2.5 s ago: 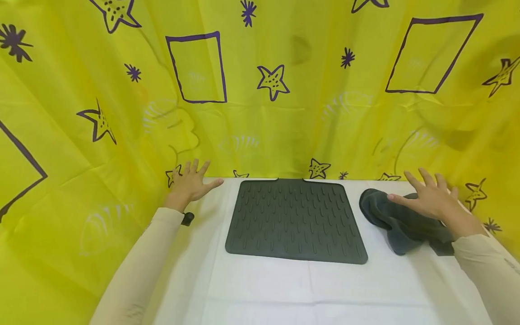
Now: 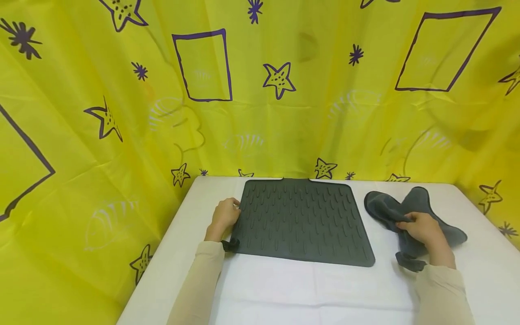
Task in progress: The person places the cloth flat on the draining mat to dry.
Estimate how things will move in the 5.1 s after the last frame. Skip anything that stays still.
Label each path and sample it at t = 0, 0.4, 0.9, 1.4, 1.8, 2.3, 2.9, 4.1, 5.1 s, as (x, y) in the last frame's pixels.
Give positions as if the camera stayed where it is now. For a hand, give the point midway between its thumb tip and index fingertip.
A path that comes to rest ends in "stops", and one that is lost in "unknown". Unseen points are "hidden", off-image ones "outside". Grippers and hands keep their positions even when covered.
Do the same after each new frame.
dark gray cloth: (409, 215) (403, 212) (395, 205) (382, 198) (366, 196) (353, 193) (335, 192) (315, 199) (305, 216)
right hand: (408, 222) (412, 210) (406, 200) (392, 194) (377, 193) (365, 191) (348, 192) (319, 196) (298, 225)

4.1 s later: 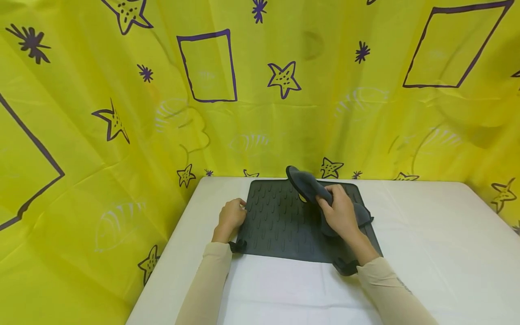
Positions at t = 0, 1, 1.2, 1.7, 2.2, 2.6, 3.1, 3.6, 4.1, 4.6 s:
dark gray cloth: (322, 199) (312, 216) (312, 216) (313, 217) (311, 220) (312, 220) (309, 220) (307, 221) (310, 217) (312, 208)
left hand: (248, 208) (249, 208) (254, 207) (271, 214) (270, 218) (271, 212) (270, 208) (269, 207) (264, 201) (265, 188)
right hand: (326, 195) (304, 226) (304, 227) (304, 230) (314, 212) (333, 199) (327, 202) (327, 205) (338, 197) (348, 188)

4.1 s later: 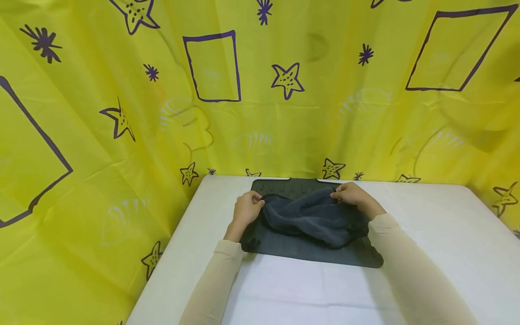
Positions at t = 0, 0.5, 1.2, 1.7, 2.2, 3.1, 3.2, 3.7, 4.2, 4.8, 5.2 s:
left hand: (266, 200) (266, 187) (271, 182) (268, 192) (271, 184) (287, 217) (289, 218) (286, 213) (272, 199) (280, 203) (292, 215)
right hand: (339, 198) (350, 189) (350, 190) (350, 197) (353, 199) (368, 225) (368, 225) (371, 223) (374, 225) (368, 230) (368, 229)

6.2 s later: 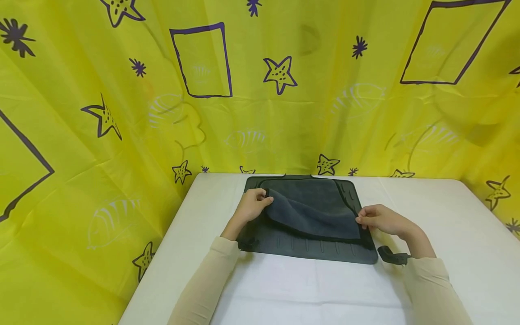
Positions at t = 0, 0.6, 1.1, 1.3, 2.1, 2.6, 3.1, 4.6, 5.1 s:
dark gray cloth: (310, 210) (305, 211) (303, 215) stops
left hand: (273, 201) (262, 207) (260, 226) (261, 223) (258, 218) (259, 215) (259, 212) (265, 190) (265, 189)
right hand: (362, 223) (361, 229) (361, 234) (359, 232) (360, 235) (356, 231) (355, 230) (345, 197) (345, 198)

